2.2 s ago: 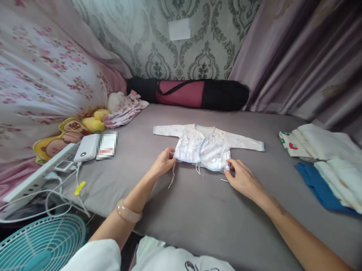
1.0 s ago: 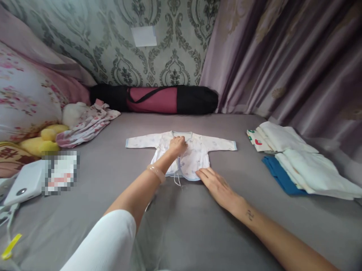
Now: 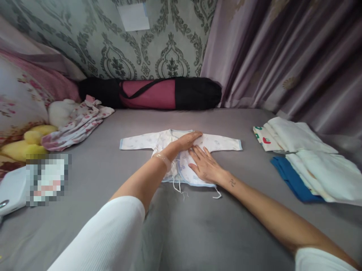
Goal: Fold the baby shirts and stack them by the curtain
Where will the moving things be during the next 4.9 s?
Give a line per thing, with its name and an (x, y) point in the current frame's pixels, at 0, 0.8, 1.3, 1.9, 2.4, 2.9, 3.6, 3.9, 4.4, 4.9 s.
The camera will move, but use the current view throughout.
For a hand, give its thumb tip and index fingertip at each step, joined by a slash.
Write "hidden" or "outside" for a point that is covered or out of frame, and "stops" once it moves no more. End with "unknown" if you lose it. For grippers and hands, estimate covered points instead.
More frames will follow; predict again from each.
white baby shirt with blue trim: (184, 157) (184, 157) (181, 158) (179, 158) (178, 157) (176, 159) (179, 159) stops
left hand: (194, 141)/(203, 136) (191, 135)/(196, 130) (172, 182)/(170, 182) (157, 173)/(157, 171) (143, 180)/(148, 171) (140, 165)/(149, 157) (166, 144)/(171, 141) (173, 138)/(169, 129) (177, 142)/(175, 134) (132, 166)/(134, 156)
right hand: (190, 164)/(189, 151) (192, 217)/(180, 210) (168, 145)/(163, 142) unknown

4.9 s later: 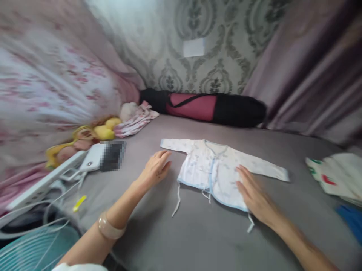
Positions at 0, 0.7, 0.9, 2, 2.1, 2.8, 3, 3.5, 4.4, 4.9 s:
left hand: (171, 163)/(173, 154) (121, 160)/(113, 159) (112, 152)/(104, 149) (205, 183)/(204, 166) (203, 189)/(202, 171) (208, 159)/(206, 150) (208, 158)/(206, 150) (191, 147)/(187, 141) (169, 143)/(164, 140) (198, 144)/(198, 138)
right hand: (237, 183)/(235, 168) (244, 187)/(245, 172) (247, 186)/(247, 171) (213, 183)/(214, 166) (218, 188)/(218, 171) (211, 161)/(213, 152) (212, 160)/(214, 151) (232, 158)/(236, 151) (264, 167)/(271, 163) (280, 172)/(283, 171)

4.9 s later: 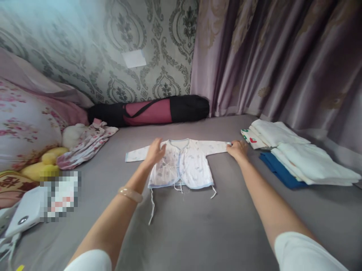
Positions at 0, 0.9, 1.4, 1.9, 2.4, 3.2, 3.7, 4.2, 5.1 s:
left hand: (164, 146)/(162, 140) (204, 159)/(200, 143) (197, 157)/(199, 146) unknown
right hand: (229, 146)/(231, 145) (216, 130)/(216, 127) (195, 135)/(193, 132) (203, 132)/(199, 131) (198, 147)/(192, 143) (187, 149)/(183, 143) (185, 152)/(187, 144) (192, 149)/(197, 142) (170, 156)/(173, 149)

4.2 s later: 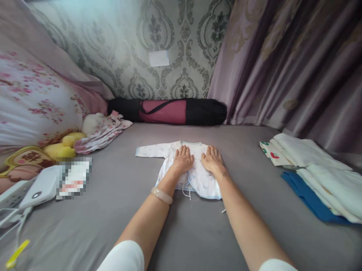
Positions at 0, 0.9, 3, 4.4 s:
left hand: (192, 156)/(187, 148) (140, 151)/(136, 153) unknown
right hand: (204, 154)/(210, 147) (181, 158)/(184, 151) (199, 143)/(192, 145) (194, 151)/(191, 145)

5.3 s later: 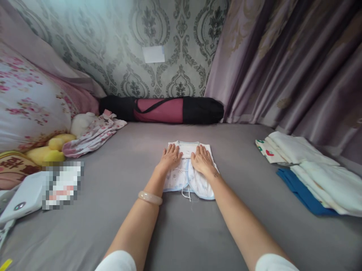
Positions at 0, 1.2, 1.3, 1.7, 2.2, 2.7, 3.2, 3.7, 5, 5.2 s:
white baby shirt with blue trim: (189, 168) (189, 168) (189, 168) (189, 168) (189, 168) (189, 168) (189, 168) (189, 169) (193, 186) (193, 174)
left hand: (181, 153)/(178, 148) (176, 158)/(176, 148) (177, 166)/(177, 153) (181, 186)/(182, 168) (181, 208)/(183, 183) (156, 195)/(166, 183) (153, 189)/(165, 184) (157, 187)/(165, 186) (156, 199)/(162, 195) (167, 168)/(166, 168)
right hand: (193, 153)/(198, 147) (201, 158)/(198, 149) (202, 166)/(198, 155) (199, 184)/(192, 171) (193, 213)/(185, 193) (218, 201)/(204, 187) (228, 192)/(211, 188) (225, 193)/(213, 182) (236, 208)/(225, 210) (223, 176)/(219, 178)

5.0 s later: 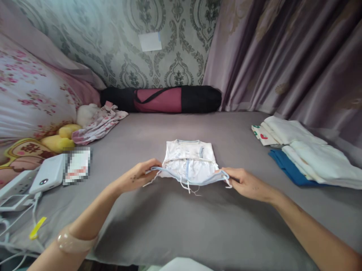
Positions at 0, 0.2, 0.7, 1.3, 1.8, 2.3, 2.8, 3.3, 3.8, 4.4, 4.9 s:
white baby shirt with blue trim: (190, 163) (190, 154) (190, 152) (189, 150) stops
left hand: (158, 172)/(163, 171) (166, 148)/(166, 149) unknown
right hand: (227, 178)/(218, 181) (216, 153)/(214, 156) (212, 147)/(212, 142) (214, 144)/(210, 144) (188, 141)/(186, 140) (190, 139)/(189, 139) (190, 140)/(191, 141) (189, 150)/(185, 147) (192, 150)/(193, 143) (201, 144)/(205, 137) (195, 150)/(197, 142)

